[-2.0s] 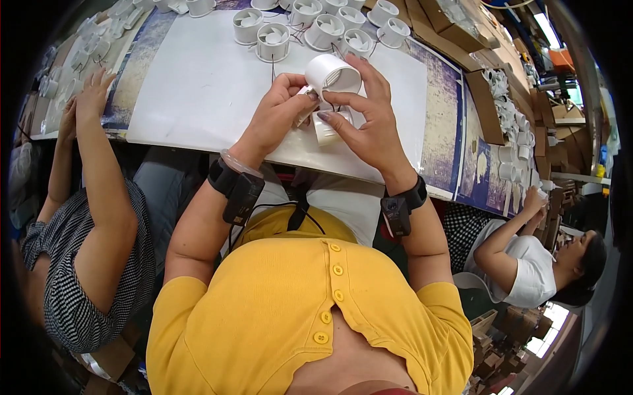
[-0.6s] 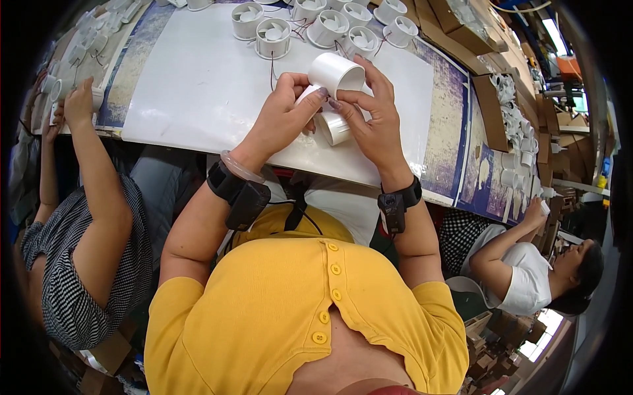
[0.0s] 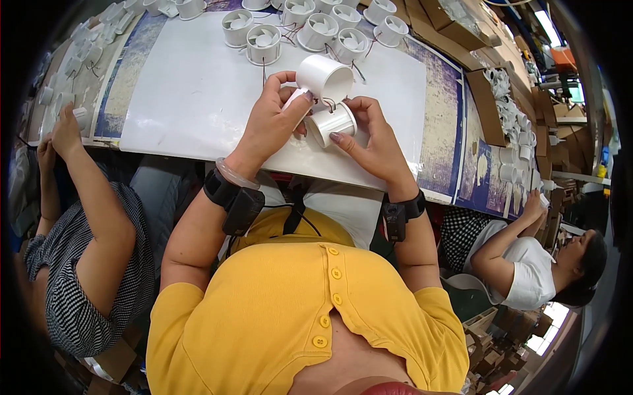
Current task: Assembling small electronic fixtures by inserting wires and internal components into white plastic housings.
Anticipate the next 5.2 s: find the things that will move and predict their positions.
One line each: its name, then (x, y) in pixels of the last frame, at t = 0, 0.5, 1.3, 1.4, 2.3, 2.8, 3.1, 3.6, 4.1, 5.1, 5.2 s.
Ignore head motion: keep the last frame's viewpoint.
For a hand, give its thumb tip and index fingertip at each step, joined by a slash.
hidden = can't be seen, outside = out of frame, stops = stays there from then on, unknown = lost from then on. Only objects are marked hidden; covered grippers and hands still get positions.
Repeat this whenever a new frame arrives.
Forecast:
white plastic fan housing with handle: (322, 78) (318, 74) (316, 76) (317, 75) (324, 116) (324, 118) (322, 118) (324, 115) (325, 116) (330, 115) (331, 114)
white round fan module with wires: (331, 124) (330, 123) (349, 112) (357, 111) (343, 99) stops
left hand: (306, 94)/(301, 80) (309, 92)/(302, 77) (306, 95)/(294, 75) (306, 99)/(292, 75) (305, 120)/(305, 104) (310, 122)/(308, 117) (304, 123)/(303, 118) (313, 117)/(313, 112) (304, 125)/(306, 122) (209, 148)/(201, 129) (201, 149)/(193, 131)
right hand: (332, 139)/(347, 100) (328, 125)/(329, 96) (336, 123)/(350, 89) (345, 117)/(357, 82) (343, 117)/(326, 84) (343, 119)/(326, 89) (343, 122)/(324, 91) (346, 120)/(330, 90) (345, 119)/(324, 86) (335, 130)/(326, 92) (335, 130)/(326, 92)

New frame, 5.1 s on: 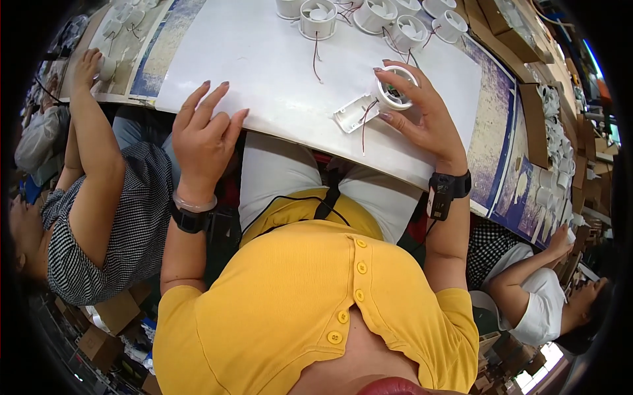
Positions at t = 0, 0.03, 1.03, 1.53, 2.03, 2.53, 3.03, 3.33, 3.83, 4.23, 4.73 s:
white plastic fan housing with handle: (381, 101) (382, 100) (389, 101) (389, 103) (394, 100) (384, 83) (386, 87) (396, 93) (378, 105) (374, 108) (365, 106)
white round fan module with wires: (397, 88) (397, 88) (390, 79) (388, 82) (399, 85) (391, 66) (388, 70) (398, 73) (382, 84) (374, 80) (376, 88)
left hand: (250, 117)/(243, 97) (241, 117)/(235, 98) (378, 71)/(393, 87) (376, 73)/(394, 90) (375, 68)/(395, 80) (367, 47)/(388, 51) (370, 56)/(392, 63) (380, 83)/(395, 63) (388, 127)/(389, 74) (382, 128)/(390, 86) (380, 126)/(378, 80)
right hand: (384, 118)/(380, 76) (384, 117)/(379, 76) (403, 77)/(379, 62) (397, 78)/(372, 68) (415, 73)/(385, 61) (411, 93)/(401, 69) (403, 83)/(400, 75) (409, 71)/(401, 68) (401, 73)/(393, 67) (394, 78)/(388, 67) (390, 119)/(380, 103)

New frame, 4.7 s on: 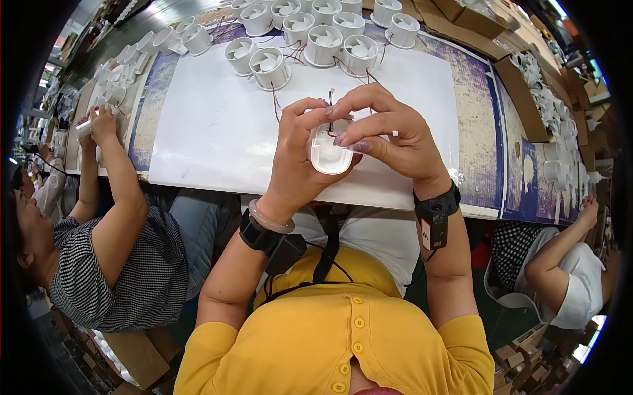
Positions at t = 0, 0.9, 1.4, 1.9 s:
white plastic fan housing with handle: (331, 141) (344, 145) (327, 134) (330, 134)
white round fan module with wires: (337, 119) (354, 126) (334, 116) hidden
left hand: (354, 158)/(333, 111) (364, 167)/(348, 116) (354, 156)/(327, 105) (353, 156)/(332, 104)
right hand: (353, 149)/(337, 136) (362, 91)/(345, 85) (344, 115)/(329, 93) (343, 115)/(328, 109)

